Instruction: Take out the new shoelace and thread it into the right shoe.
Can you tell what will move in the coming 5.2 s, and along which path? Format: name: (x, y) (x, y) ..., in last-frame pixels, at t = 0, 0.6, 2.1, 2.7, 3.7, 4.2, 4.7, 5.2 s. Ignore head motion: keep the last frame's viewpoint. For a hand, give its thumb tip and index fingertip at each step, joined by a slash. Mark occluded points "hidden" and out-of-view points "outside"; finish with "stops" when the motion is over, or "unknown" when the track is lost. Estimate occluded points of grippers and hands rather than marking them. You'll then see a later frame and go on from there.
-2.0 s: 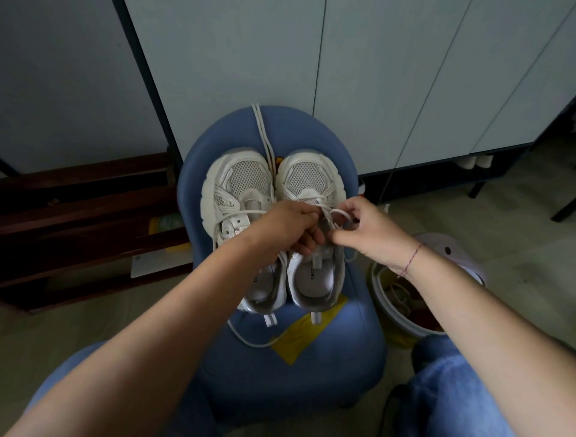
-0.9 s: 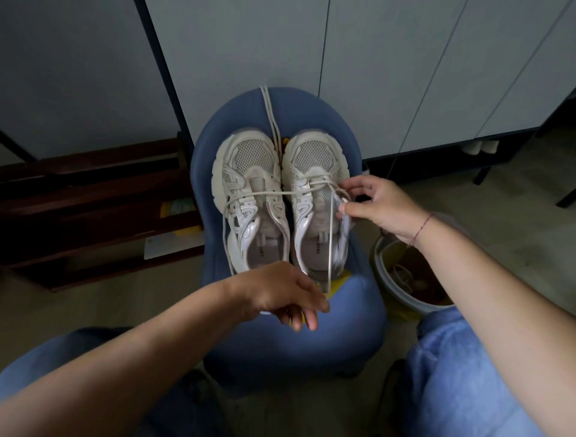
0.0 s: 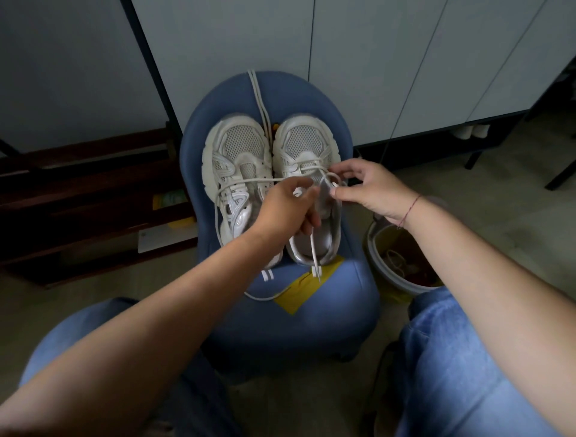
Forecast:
white shoelace: (312, 172) (312, 173) (315, 172) (315, 171) (315, 173) (308, 171) (297, 173) (293, 161)
left hand: (313, 186)/(314, 181) (328, 205)/(329, 213) (326, 204)/(333, 223) (339, 263)/(334, 279) (332, 261)/(337, 279) (279, 177)/(278, 163) (285, 171)/(285, 178) (275, 164)/(277, 174)
right hand: (329, 190)/(327, 167) (329, 193)/(328, 170) (329, 192)/(326, 171) (326, 192)/(333, 168) (329, 192)/(328, 173) (322, 184)/(325, 174) (292, 179)/(286, 164) (295, 162)/(283, 147)

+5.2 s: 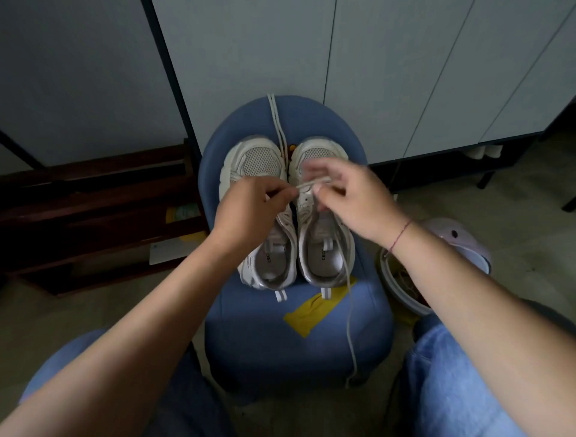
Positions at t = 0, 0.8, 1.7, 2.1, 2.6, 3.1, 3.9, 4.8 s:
white shoelace: (311, 184) (316, 179) (316, 178) (315, 183) (317, 181) (315, 185) (324, 203) (322, 201)
left hand: (293, 187)/(294, 196) (299, 191)/(309, 200) (291, 166)/(293, 176) (301, 186)/(297, 185) (305, 185)/(301, 185) (310, 191)/(306, 192) (305, 199)/(302, 194) (302, 197)/(301, 196)
right hand: (313, 185)/(302, 170) (328, 171)/(325, 172) (312, 210)/(307, 215) (306, 213)/(302, 205) (306, 213)/(301, 200) (312, 206)/(302, 198) (324, 285)/(320, 299) (304, 237)/(307, 249)

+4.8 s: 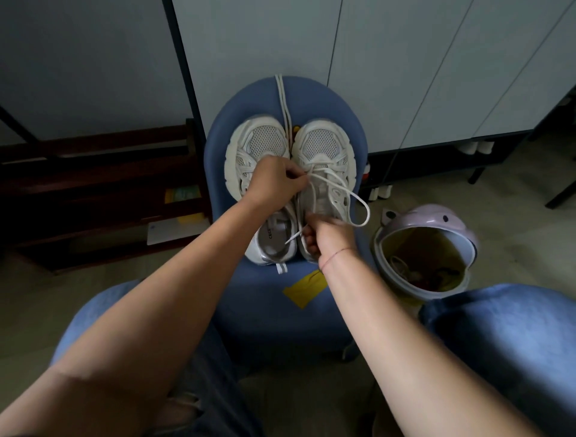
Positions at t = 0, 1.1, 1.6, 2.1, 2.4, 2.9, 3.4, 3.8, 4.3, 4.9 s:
white shoelace: (324, 179) (322, 180) (316, 175) (313, 173) (314, 173) (316, 173) (319, 174) (319, 174) (320, 173) (321, 166)
left hand: (305, 176)/(304, 174) (306, 175)/(304, 173) (304, 176)/(303, 176) (304, 176)/(302, 176) (304, 176)/(302, 176) (305, 176)/(304, 172) (307, 175)/(305, 173) (307, 174)/(310, 173) (308, 166)/(305, 180) (314, 161)/(313, 149)
right hand: (304, 214)/(307, 224) (308, 282)/(305, 300) (316, 242)/(312, 245) (301, 227)/(307, 245) (298, 222)/(301, 231) (297, 271)/(301, 279) (306, 310)/(314, 323) (318, 282)/(315, 293) (324, 251)/(322, 264) (327, 292)/(322, 309)

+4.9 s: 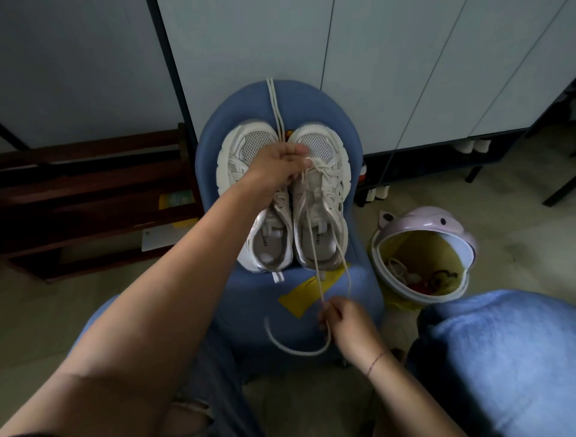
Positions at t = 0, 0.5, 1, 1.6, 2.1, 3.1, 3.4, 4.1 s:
white shoelace: (315, 171) (317, 170) (315, 175) (315, 180) (334, 164) (336, 154) (330, 180) (327, 180)
left hand: (308, 166)/(307, 154) (302, 161)/(305, 153) (301, 156)/(306, 151) (319, 156)/(327, 164) (302, 145)/(305, 168) (333, 170)/(332, 178) (315, 185)/(324, 185) (318, 199)/(335, 192)
right hand: (323, 300)/(318, 318) (310, 311)/(328, 320) (308, 328)/(319, 345) (324, 288)/(321, 306) (399, 192)/(390, 210) (335, 162)/(329, 160) (336, 178)/(336, 180) (338, 183)/(342, 180)

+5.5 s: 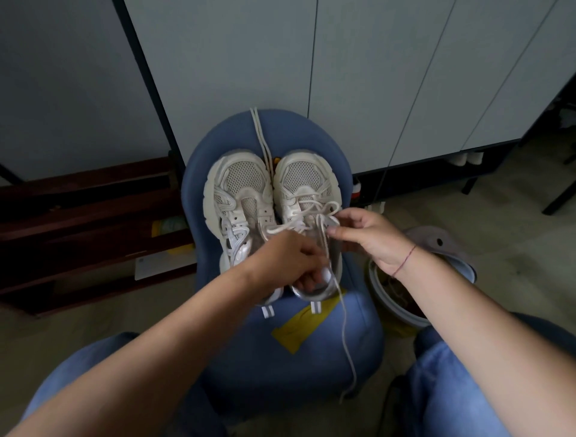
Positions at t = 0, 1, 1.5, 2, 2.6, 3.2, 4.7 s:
white shoelace: (320, 216) (320, 229) (321, 222) (321, 222) (320, 214) (318, 216) (320, 235)
left hand: (323, 262)/(323, 276) (327, 257)/(328, 275) (343, 348)/(339, 357) (315, 264)/(317, 269) (329, 242)/(317, 217) (324, 235)/(332, 239) (336, 295)/(337, 296)
right hand: (326, 231)/(325, 218) (328, 232)/(327, 218) (326, 233)/(326, 217) (325, 233)/(326, 217) (326, 232)/(325, 217) (326, 232)/(326, 217) (317, 266)/(320, 283)

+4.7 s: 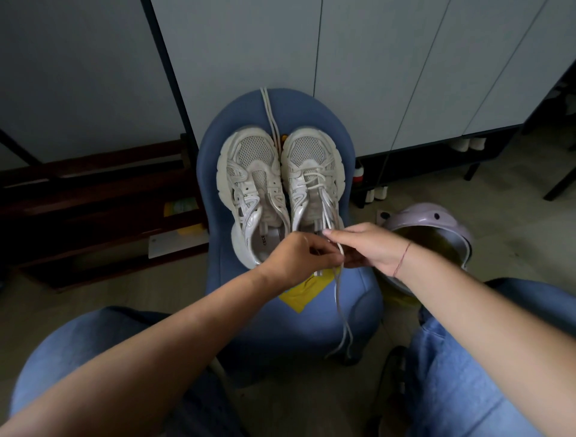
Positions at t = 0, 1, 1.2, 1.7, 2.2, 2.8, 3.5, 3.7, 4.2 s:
white shoelace: (324, 203) (317, 182) (313, 180) (317, 185) (325, 182) (306, 164) (308, 167) stops
left hand: (338, 256)/(339, 257) (297, 178)/(309, 189) (315, 191)/(325, 201) (307, 190)/(313, 203) (307, 191)/(312, 205) (291, 177)/(299, 179) (292, 182)/(294, 170) (292, 181)/(295, 172) (295, 184)/(292, 176)
right hand: (322, 231)/(324, 246) (336, 197)/(333, 202) (315, 187)/(315, 200) (315, 181)/(305, 184) (326, 179)/(313, 182) (346, 145)/(337, 142) (297, 203)/(291, 197) (296, 204)/(299, 184) (296, 205)/(297, 185)

